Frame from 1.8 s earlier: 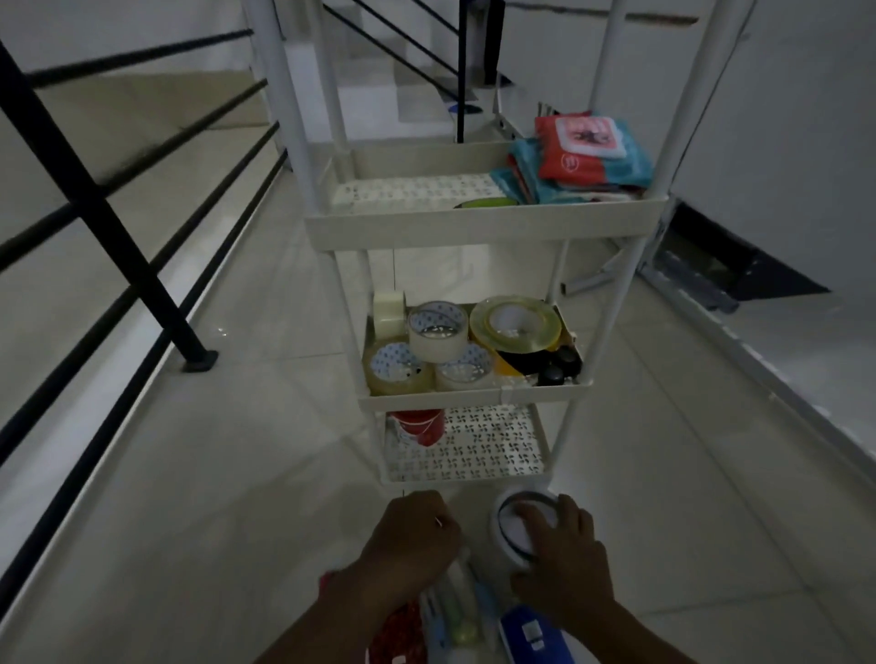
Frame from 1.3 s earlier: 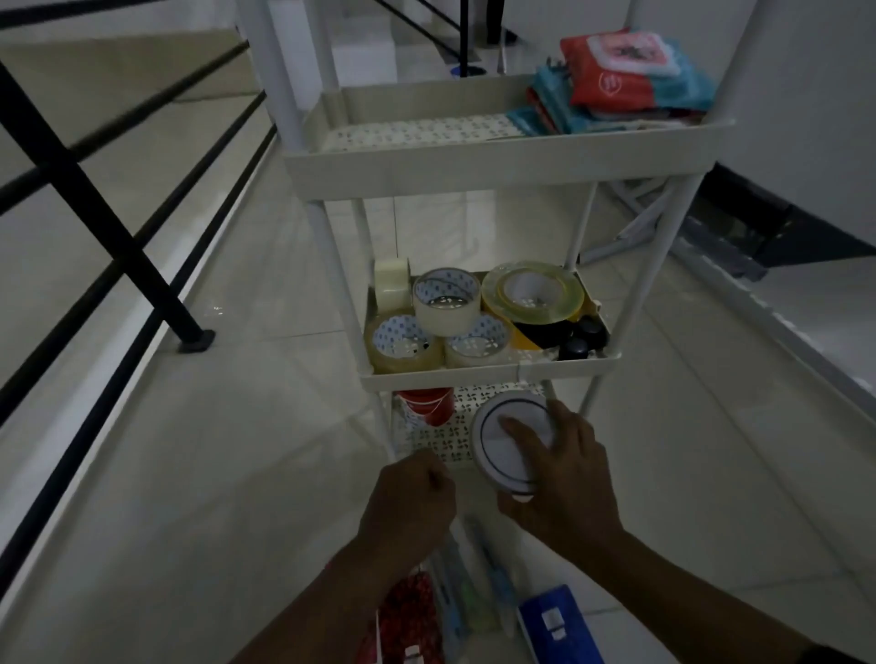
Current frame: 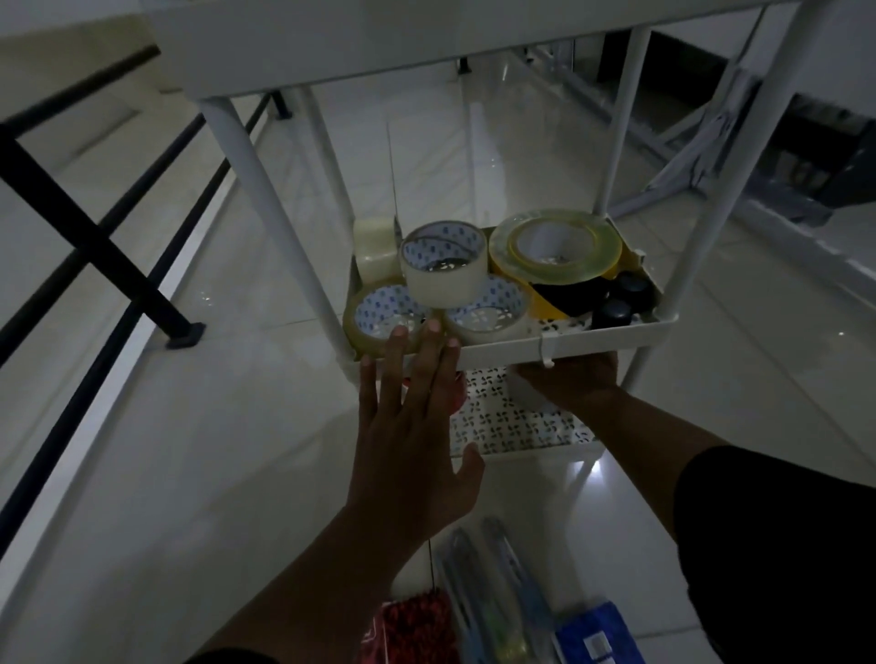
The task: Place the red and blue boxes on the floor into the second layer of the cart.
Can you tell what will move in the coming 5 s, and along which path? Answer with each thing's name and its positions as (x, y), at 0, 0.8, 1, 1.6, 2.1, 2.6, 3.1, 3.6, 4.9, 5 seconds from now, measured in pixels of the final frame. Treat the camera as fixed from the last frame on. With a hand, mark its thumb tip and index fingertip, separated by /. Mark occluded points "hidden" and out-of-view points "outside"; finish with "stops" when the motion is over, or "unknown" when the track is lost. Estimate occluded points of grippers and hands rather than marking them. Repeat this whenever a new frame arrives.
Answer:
blue box-like notebook: (600, 641) (600, 641) outside (596, 643) (602, 636) (582, 558) outside hidden hidden hidden
red patterned box-like notebook: (418, 633) (418, 633) (418, 633) (438, 654) outside (432, 545) (327, 135) outside outside outside
left hand: (476, 450)/(447, 348) (468, 504)/(450, 419) (461, 609)/(461, 579) (420, 660)/(420, 605) (422, 651)/(409, 615) (422, 561)/(416, 540) outside unknown
right hand: (574, 313)/(518, 333) (566, 584)/(557, 553) outside/(581, 646) outside outside (597, 600)/(595, 586) unknown

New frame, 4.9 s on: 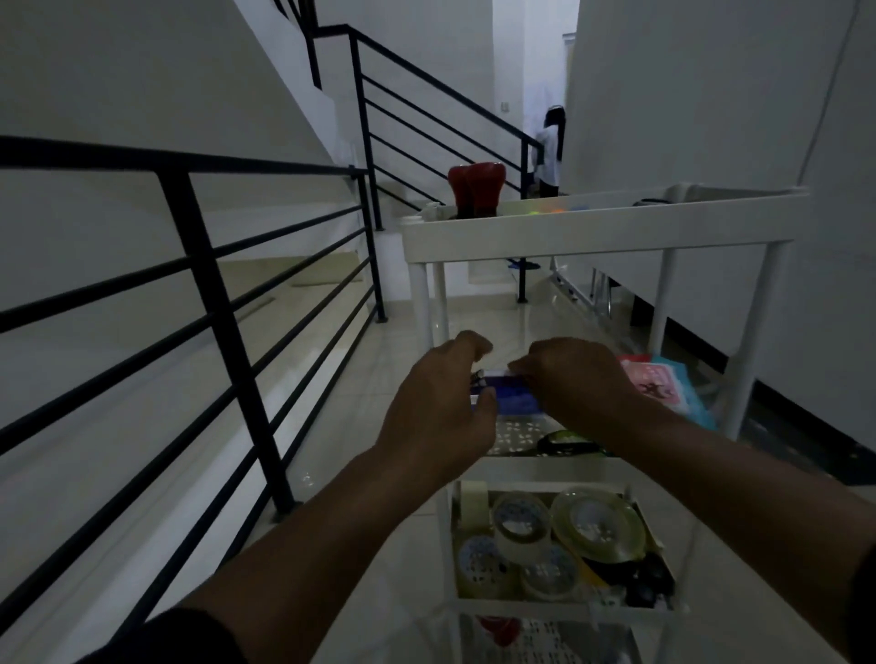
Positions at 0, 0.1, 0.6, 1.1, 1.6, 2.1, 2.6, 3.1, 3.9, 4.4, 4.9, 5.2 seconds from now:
red patterned box-like notebook: (493, 375) (487, 382) (482, 396) (498, 404) (498, 404) (498, 404) (498, 404) (498, 404) hidden hidden hidden hidden
blue box-like notebook: hidden hidden hidden hidden outside outside outside outside (546, 362) (489, 388) (498, 385) (505, 383)
red patterned box-like notebook: outside outside outside outside outside outside outside outside (521, 405) (499, 401) (538, 382) (498, 376)
left hand: (490, 389)/(491, 346) (483, 403)/(487, 376) (478, 441)/(484, 409) (465, 535)/(475, 538) outside outside outside outside (501, 390)/(517, 380) (491, 385)/(501, 377) (515, 358)/(523, 358) (489, 410)/(494, 363)
right hand: (524, 388)/(517, 378) (516, 392)/(511, 378) (498, 410)/(501, 405) (542, 464)/(524, 452) outside outside outside outside (552, 377)/(546, 358) (495, 393)/(509, 388) (551, 383)/(529, 365) (523, 387)/(506, 356)

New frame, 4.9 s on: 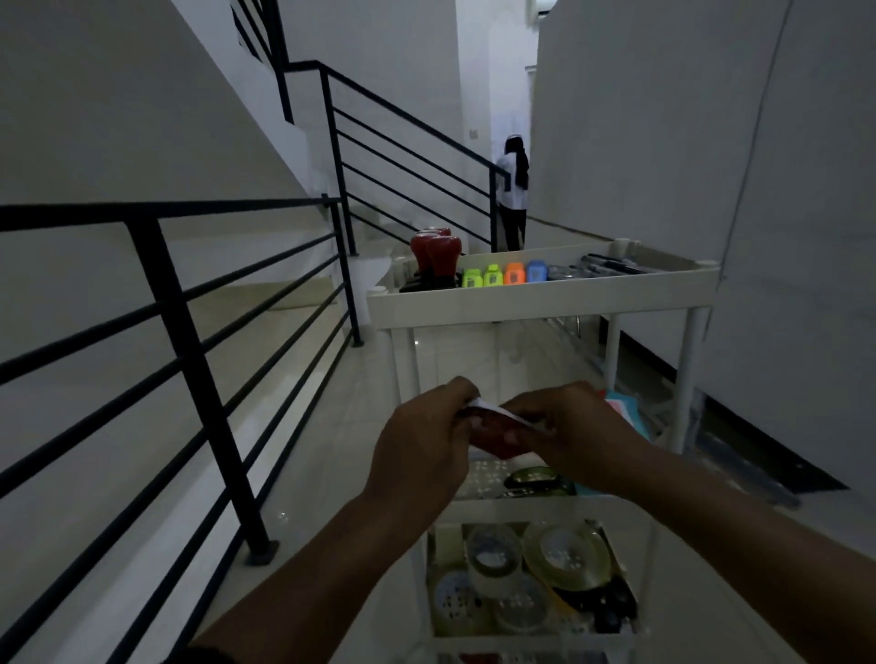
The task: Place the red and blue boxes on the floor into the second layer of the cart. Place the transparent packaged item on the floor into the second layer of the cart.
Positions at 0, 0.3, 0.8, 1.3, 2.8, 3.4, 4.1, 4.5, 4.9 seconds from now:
red patterned box-like notebook: (498, 430) (465, 418) (465, 431) stops
clear-packaged blue item: outside outside outside outside outside outside (552, 443) (519, 434) hidden
clear-packaged green item: outside outside outside outside outside outside (495, 531) (501, 491) (547, 457)
left hand: (473, 415)/(480, 415) (451, 465)/(456, 418) (449, 496)/(458, 495) outside outside outside (516, 546)/(487, 540) (522, 502)/(506, 505) (565, 439)/(540, 439)
right hand: (508, 434)/(488, 418) (487, 430)/(471, 400) (498, 450)/(489, 443) outside outside outside (554, 481)/(577, 493) (522, 443)/(531, 433) (600, 406)/(619, 408)

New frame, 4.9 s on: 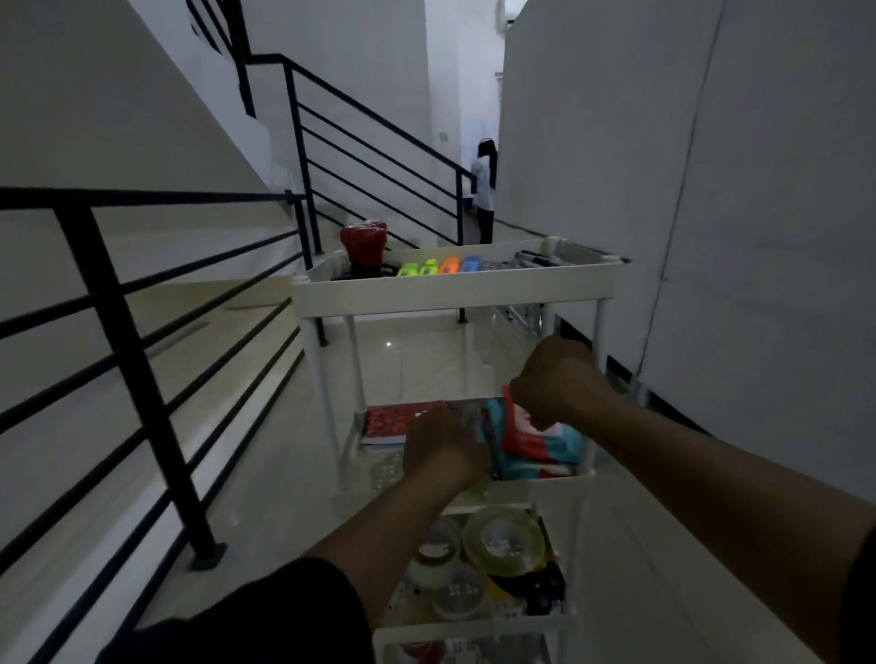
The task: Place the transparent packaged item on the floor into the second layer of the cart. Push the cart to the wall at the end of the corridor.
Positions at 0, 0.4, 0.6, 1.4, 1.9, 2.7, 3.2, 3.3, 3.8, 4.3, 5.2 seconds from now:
clear-packaged blue item: outside outside outside outside outside (471, 497) (448, 422) (449, 422) hidden hidden hidden
left hand: (488, 427)/(467, 428) (492, 415)/(477, 423) (471, 427)/(463, 440) outside outside (401, 539)/(412, 523) (421, 489)/(419, 456) (417, 494)/(415, 462) (397, 537)/(410, 549) outside/(313, 648) (365, 613)/(326, 580)
right hand: (519, 394)/(535, 396) (523, 442)/(536, 440) (515, 503)/(523, 524) outside outside (475, 561)/(485, 534) (442, 430)/(456, 423) (449, 429)/(460, 425) (520, 474)/(524, 490) (695, 615)/(681, 527) (567, 612)/(599, 570)

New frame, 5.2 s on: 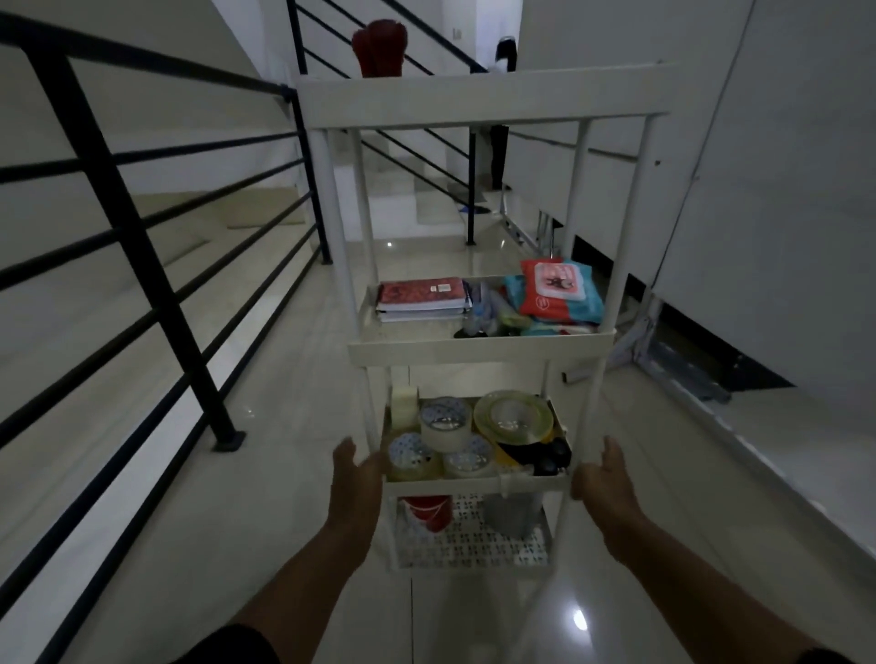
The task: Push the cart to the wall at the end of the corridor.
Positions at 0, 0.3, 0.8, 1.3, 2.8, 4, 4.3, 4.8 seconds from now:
white four-tier cart: (479, 335) (481, 338) (473, 350) (473, 350) (473, 350) (531, 349) (569, 339) (650, 351)
left hand: (386, 455)/(347, 432) (409, 491)/(377, 459) (357, 496)/(371, 492) unknown
right hand: (578, 463)/(610, 431) (571, 510)/(578, 452) (633, 470)/(608, 436) unknown

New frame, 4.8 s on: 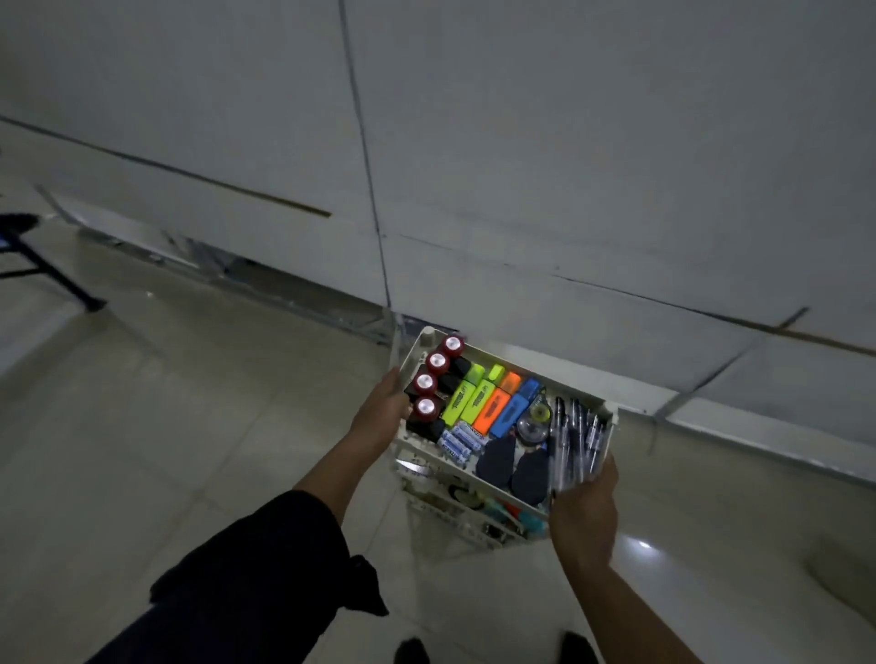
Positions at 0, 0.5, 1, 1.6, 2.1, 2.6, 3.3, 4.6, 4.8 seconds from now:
white four-tier cart: (495, 441) (505, 424) (499, 399) (497, 371) (522, 340) (510, 314) (525, 292) (514, 309) (514, 309)
left hand: (414, 401)/(427, 374) (438, 329)/(447, 337) (419, 351)/(427, 328) (453, 324)/(448, 305) (462, 259)/(477, 249) (460, 217)/(461, 224) (482, 236)/(473, 228) (447, 331)/(447, 323) (450, 342)/(451, 325)
right hand: (573, 495)/(602, 453) (566, 477)/(608, 447) (577, 381)/(592, 357) (590, 335)/(598, 308) (583, 354)/(615, 330) (566, 309)/(588, 288) (597, 253)/(607, 248) (572, 379)/(591, 350) (544, 385)/(567, 353)

